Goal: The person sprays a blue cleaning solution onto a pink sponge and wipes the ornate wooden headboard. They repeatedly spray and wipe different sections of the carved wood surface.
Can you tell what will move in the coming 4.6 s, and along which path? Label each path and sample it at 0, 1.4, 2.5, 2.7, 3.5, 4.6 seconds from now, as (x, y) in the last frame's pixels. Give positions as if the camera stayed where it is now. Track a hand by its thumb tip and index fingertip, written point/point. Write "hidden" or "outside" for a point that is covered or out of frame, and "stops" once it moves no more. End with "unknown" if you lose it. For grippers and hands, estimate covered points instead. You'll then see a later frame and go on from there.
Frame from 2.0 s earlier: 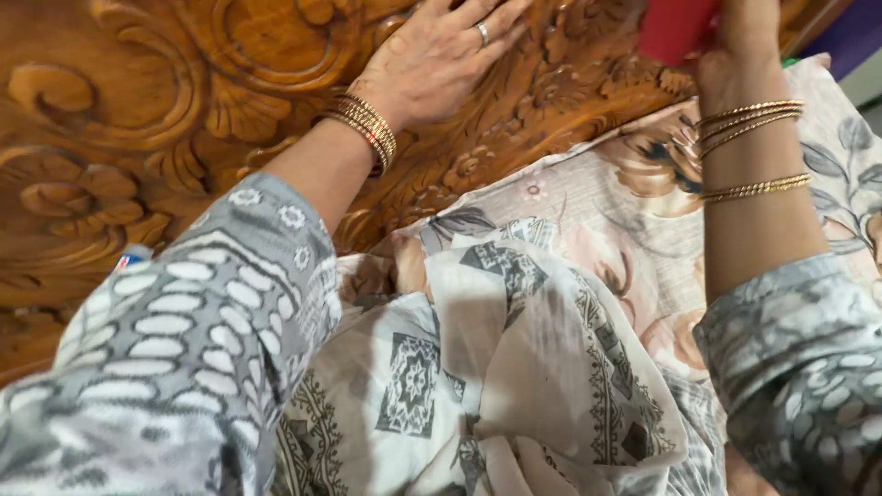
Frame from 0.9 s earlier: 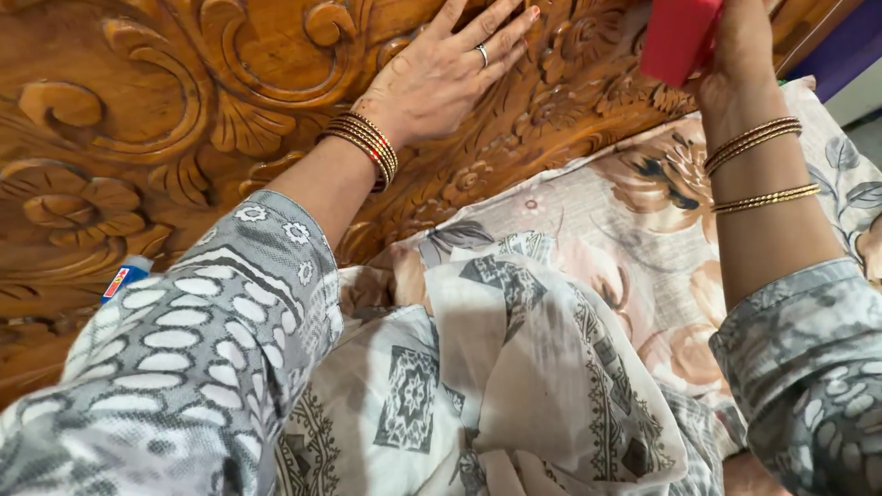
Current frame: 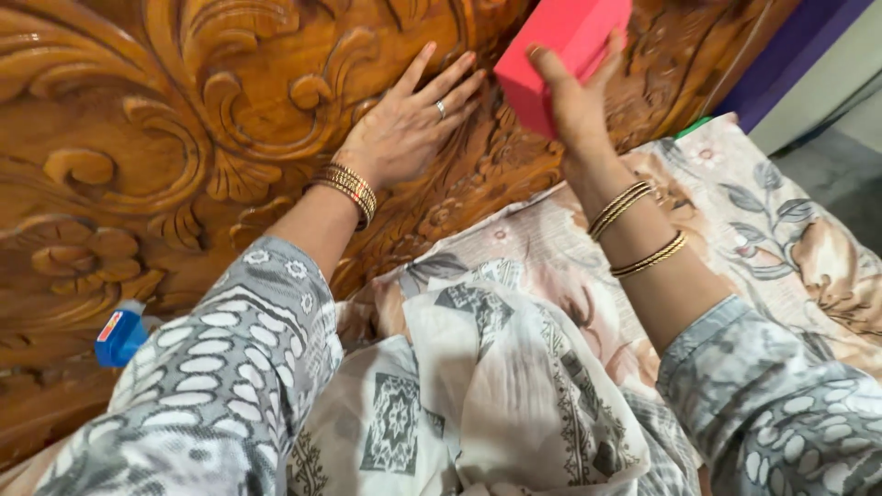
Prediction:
pink rectangular sponge: (558, 58) (542, 15) (518, 9) (565, 3) (643, 42) (635, 38)
left hand: (436, 134)/(475, 94) (396, 157)/(433, 122) (394, 148)/(424, 106) (391, 145)/(420, 110) (389, 156)/(425, 111) (402, 157)/(434, 111)
right hand: (540, 47)/(612, 21) outside (543, 89)/outside (586, 87)/outside (656, 103)/(647, 29) outside/(621, 4)

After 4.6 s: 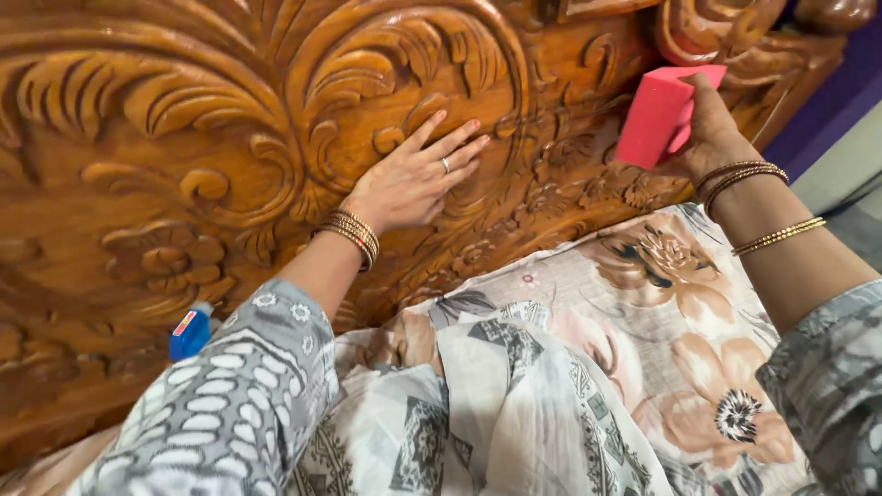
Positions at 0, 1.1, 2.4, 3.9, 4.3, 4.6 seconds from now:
pink rectangular sponge: (666, 113) (532, 109) (652, 103) (694, 122) (734, 139) (726, 133)
right hand: (687, 69)/(655, 83) (526, 139)/(527, 93) (655, 156)/(672, 102) (708, 110)/(697, 115) (742, 129)/(744, 143) unknown

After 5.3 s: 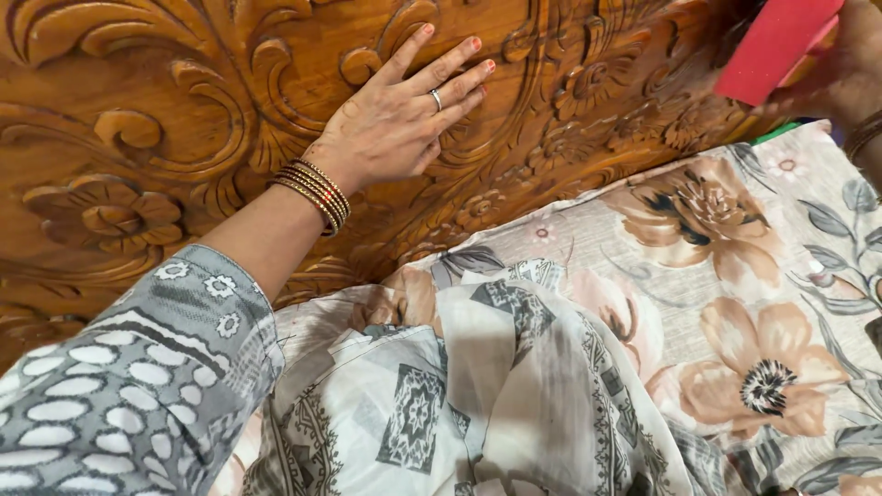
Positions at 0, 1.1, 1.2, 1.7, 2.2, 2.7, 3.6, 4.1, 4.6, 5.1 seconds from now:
pink rectangular sponge: (779, 41) (696, 15) (688, 10) (662, 29) (613, 23) (556, 55) (654, 20) (708, 24) (691, 20) (677, 17)
right hand: outside/(775, 32) outside outside outside outside outside/(608, 1) outside (710, 55)/outside unknown

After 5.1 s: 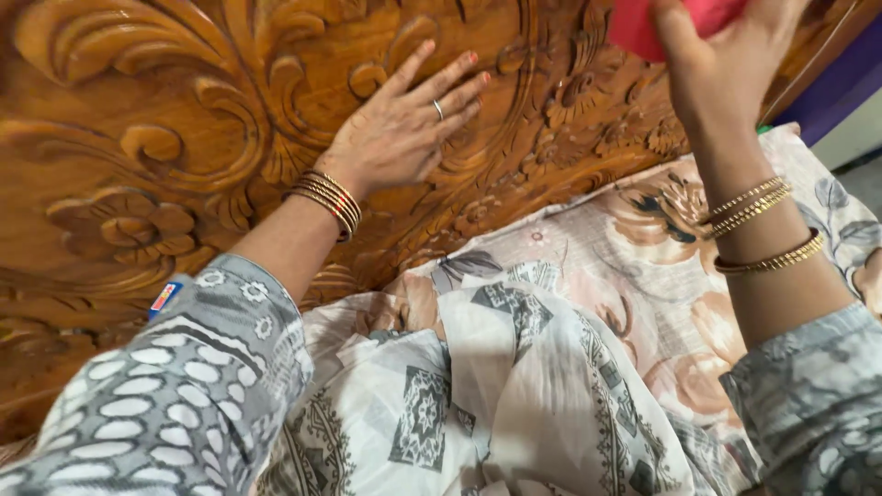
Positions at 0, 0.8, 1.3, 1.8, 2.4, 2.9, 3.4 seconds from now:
pink rectangular sponge: (661, 19) (615, 11) (585, 120) (627, 30) (588, 39) (530, 95) (473, 85)
left hand: (437, 135)/(475, 96) (443, 138)/(483, 96) (513, 141)/(540, 61) unknown
right hand: (672, 45)/outside (622, 38)/outside (563, 162)/(634, 85) (592, 62)/outside (566, 99)/outside (535, 151)/(537, 53) (491, 150)/(489, 50)

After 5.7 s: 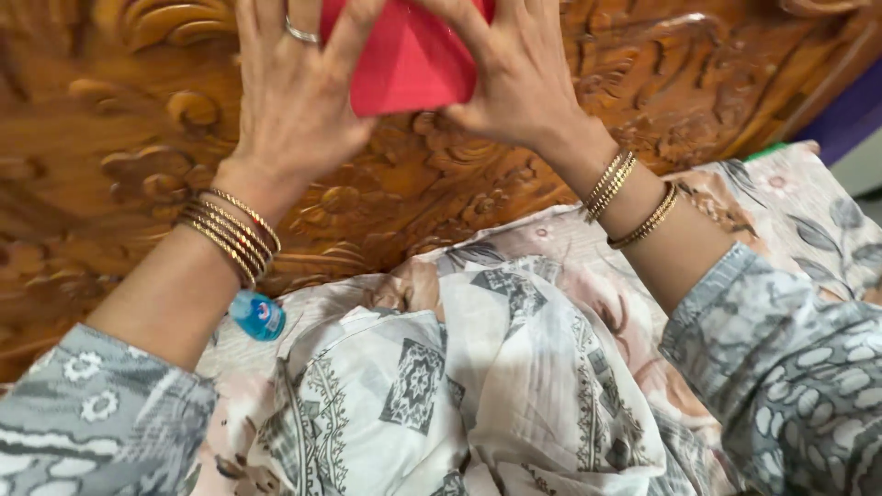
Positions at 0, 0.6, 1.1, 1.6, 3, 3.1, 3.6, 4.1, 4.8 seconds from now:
pink rectangular sponge: (411, 48) (362, 195) (270, 52) (333, 179) (500, 91) (517, 85) (562, 77) (651, 54) (588, 64)
left hand: (368, 100)/outside (359, 242)/(336, 160) (234, 110)/outside (328, 236)/(308, 150) (449, 131)/(501, 63) (470, 130)/(527, 63) (499, 113)/(573, 51) (551, 146)/(594, 57) (590, 78)/(550, 35)
right hand: (452, 101)/outside (404, 235)/(344, 170) (327, 103)/(258, 16) (382, 219)/(316, 157) (531, 132)/(514, 69) (551, 129)/(539, 71) (575, 128)/(582, 60) (617, 81)/(720, 30) (568, 70)/(634, 29)

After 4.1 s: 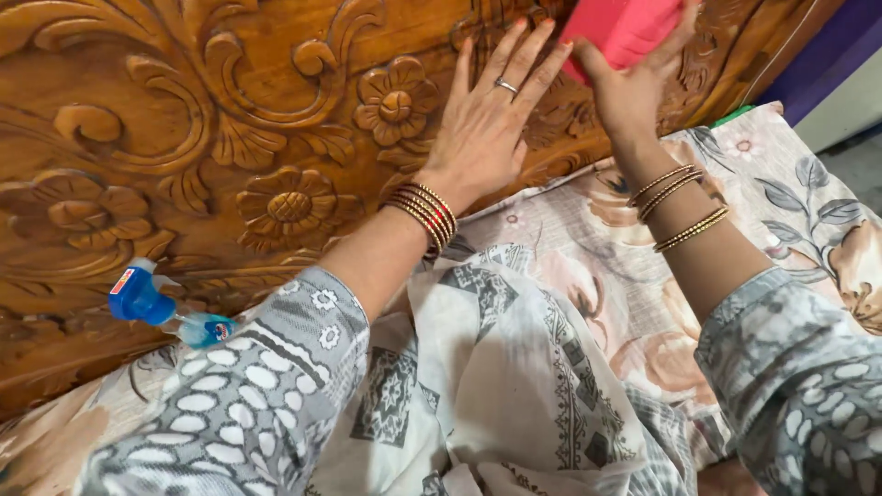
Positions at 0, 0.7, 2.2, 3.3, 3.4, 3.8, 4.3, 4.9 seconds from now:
pink rectangular sponge: (620, 25) (554, 40) (583, 74) (382, 138) (358, 189) (20, 302) (159, 274) (285, 249)
left hand: (520, 132)/(558, 33) (556, 56)/(511, 10) (539, 252)/(544, 242) (352, 193)/(333, 165) (328, 247)/(320, 226) (45, 359)/(35, 333) (75, 344)/outside (311, 284)/(219, 278)
right hand: (586, 56)/outside (534, 47)/outside (553, 127)/(628, 57) (374, 176)/(431, 130) (371, 228)/(412, 186) (367, 266)/(363, 242) (359, 266)/(354, 250) (384, 248)/(347, 238)

